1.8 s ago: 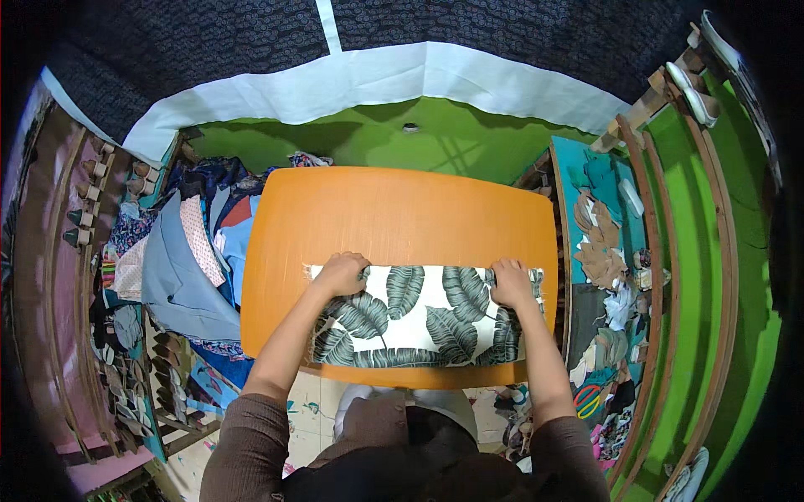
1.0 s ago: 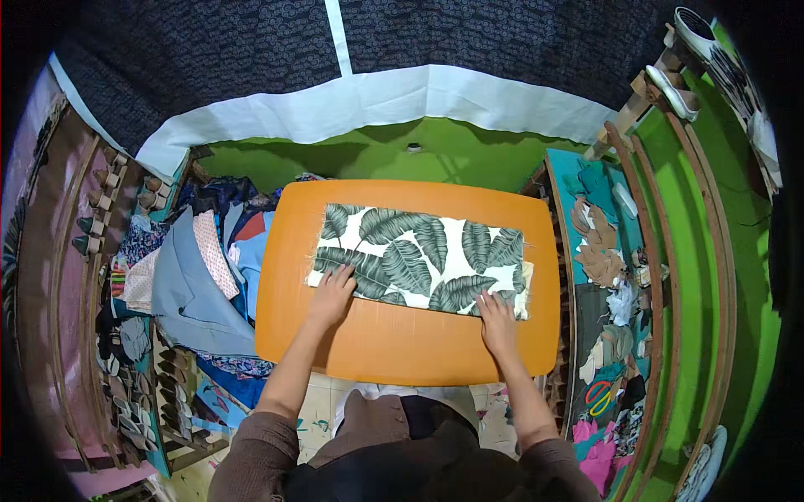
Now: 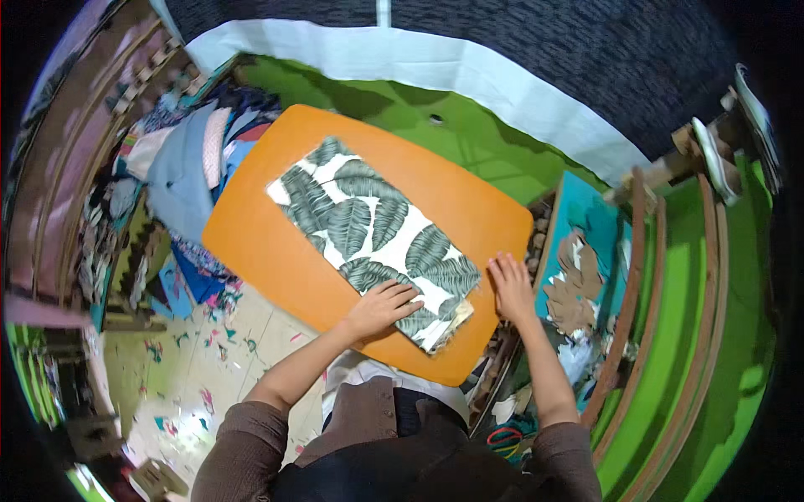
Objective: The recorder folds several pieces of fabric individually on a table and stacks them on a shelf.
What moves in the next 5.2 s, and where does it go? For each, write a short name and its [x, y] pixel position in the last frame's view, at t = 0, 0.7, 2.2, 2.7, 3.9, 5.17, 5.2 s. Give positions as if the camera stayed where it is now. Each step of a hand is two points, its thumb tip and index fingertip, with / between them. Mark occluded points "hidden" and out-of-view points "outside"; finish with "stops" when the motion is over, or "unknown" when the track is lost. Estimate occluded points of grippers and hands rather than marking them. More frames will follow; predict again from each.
green and white leaf-print fabric: [373, 245] [358, 245] [332, 222] [332, 214] [425, 383] outside outside
left hand: [398, 312]/[418, 301] [329, 275]/[346, 257] [301, 254]/[290, 245] [324, 213]/[317, 193] [406, 341]/[416, 335] outside/[652, 499] outside
right hand: [497, 286]/[487, 261] [406, 248]/[381, 258] [383, 223]/[390, 225] [358, 207]/[365, 186] [434, 414]/[436, 405] unknown

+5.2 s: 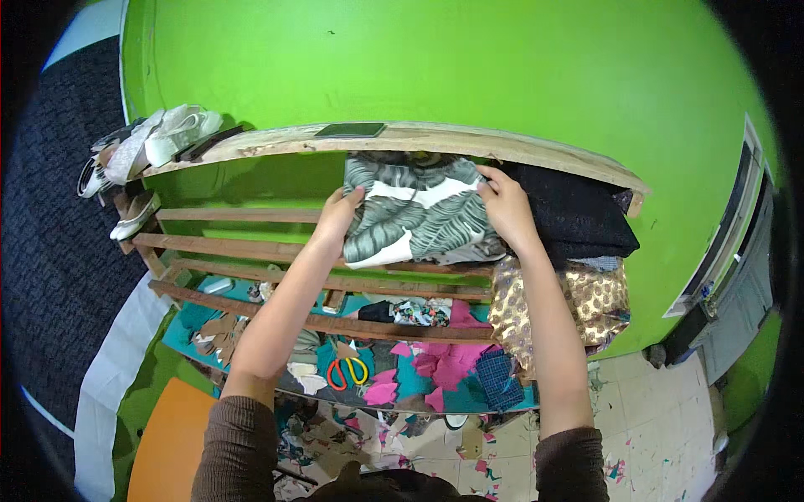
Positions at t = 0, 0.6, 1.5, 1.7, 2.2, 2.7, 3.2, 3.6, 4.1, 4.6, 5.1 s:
green and white leaf-print fabric: [417, 211] [433, 192] [438, 212] [439, 212] [454, 250] stops
left hand: [365, 190]/[366, 193] [413, 163]/[417, 174] [448, 219]/[448, 196] [445, 228]/[445, 203] [431, 293]/[431, 261] [331, 422]/[312, 394] outside outside unknown
right hand: [483, 187]/[483, 175] [481, 230]/[479, 197] [465, 228]/[478, 205] [462, 234]/[475, 210] [457, 288]/[472, 255] [349, 413]/[360, 381] outside outside unknown

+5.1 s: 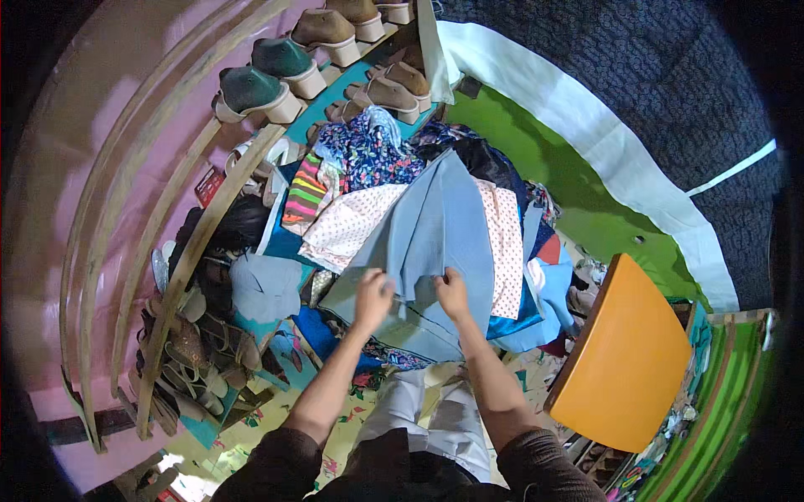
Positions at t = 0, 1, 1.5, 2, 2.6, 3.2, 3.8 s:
light blue denim fabric: [427, 257] [496, 333] [552, 474] [643, 470] [653, 391] [651, 363] [632, 368]
left hand: [393, 283]/[387, 278] [506, 262]/[523, 256] [530, 357]/[547, 354] [662, 394]/[665, 396] [670, 299]/[669, 296] [651, 319]/[657, 304] [595, 345]/[594, 325]
right hand: [436, 277]/[441, 269] [575, 362]/[575, 342] [610, 469]/[615, 459] [684, 466]/[686, 463] [702, 375]/[703, 373] [678, 338]/[687, 331] [650, 384]/[659, 381]

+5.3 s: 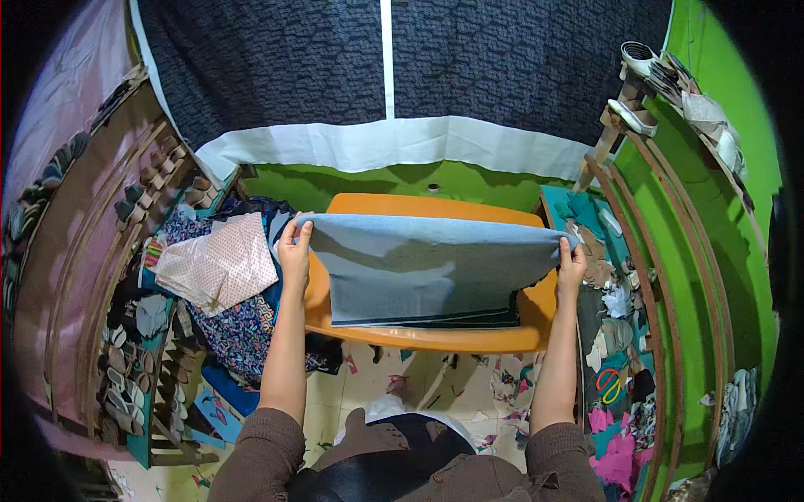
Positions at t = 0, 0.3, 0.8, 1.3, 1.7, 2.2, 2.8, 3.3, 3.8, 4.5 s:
light blue denim fabric: [425, 266] [436, 291] [450, 306] [440, 239] [435, 244] [432, 272] [432, 276] [459, 277] [469, 283] [474, 276]
left hand: [308, 223]/[307, 214] [289, 242]/[293, 237] [302, 218]/[302, 213] [357, 190]/[353, 188] [409, 213]/[404, 201] [359, 233]/[346, 224] [356, 272]/[346, 260] [410, 328]/[397, 307] [427, 266]/[423, 250] [437, 225]/[437, 229]
right hand: [565, 238]/[561, 235] [594, 255]/[587, 252] [595, 235]/[593, 244] [527, 205]/[532, 209] [462, 218]/[472, 212] [510, 248]/[518, 242] [508, 290]/[525, 285] [530, 246]/[538, 233] [506, 311]/[523, 300] [523, 286]/[520, 292]

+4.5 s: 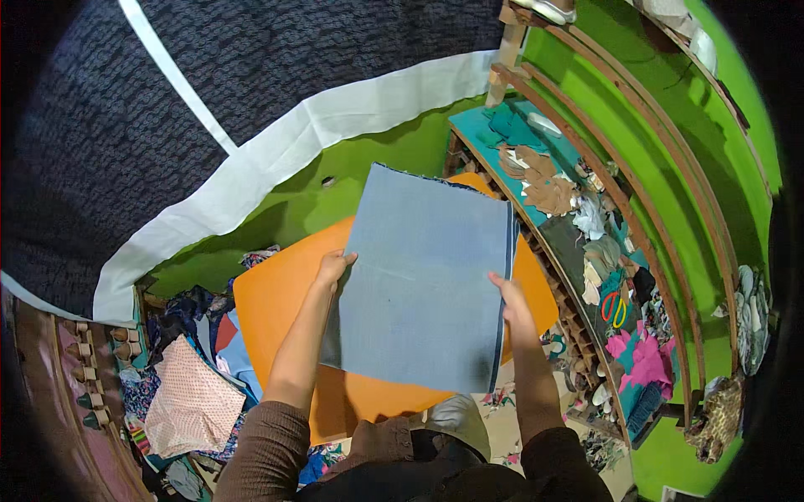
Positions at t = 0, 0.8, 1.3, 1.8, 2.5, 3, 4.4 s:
light blue denim fabric: [425, 279] [314, 267] [356, 259] [358, 279] [324, 263] [296, 307] [371, 321]
left hand: [354, 253]/[356, 254] [263, 214]/[262, 232] [299, 211]/[318, 196] [322, 265]/[309, 247] [243, 215]/[217, 171] [249, 269]/[253, 240] [343, 310]/[322, 290]
right hand: [488, 272]/[486, 274] [401, 214]/[402, 174] [316, 284]/[327, 207] [364, 230]/[337, 198] [359, 277]/[337, 256] [358, 282]/[361, 258] [368, 281]/[370, 258]

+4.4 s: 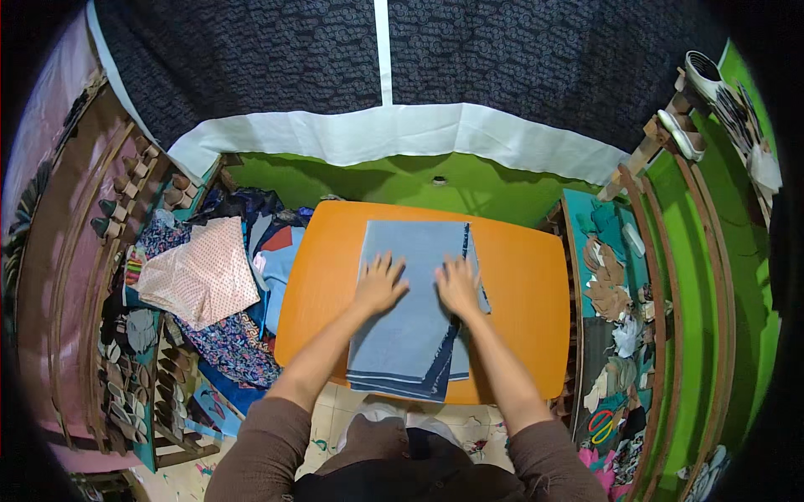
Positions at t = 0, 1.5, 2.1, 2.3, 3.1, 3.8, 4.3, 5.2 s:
light blue denim fabric: [415, 307] [411, 310] [418, 305] [426, 308] [425, 309] [435, 308] [449, 300] [448, 296]
left hand: [402, 282]/[396, 256] [399, 356]/[388, 325] [433, 377]/[436, 350] [464, 374]/[465, 347] [412, 335]/[406, 311] [460, 256]/[464, 248] [470, 249]/[478, 234] [410, 257]/[411, 237]
right hand: [438, 272]/[450, 256] [465, 335]/[484, 322] [453, 344]/[459, 332] [480, 333]/[482, 319] [467, 321]/[476, 308] [490, 350]/[492, 350] [486, 315]/[505, 304] [411, 364]/[427, 335]

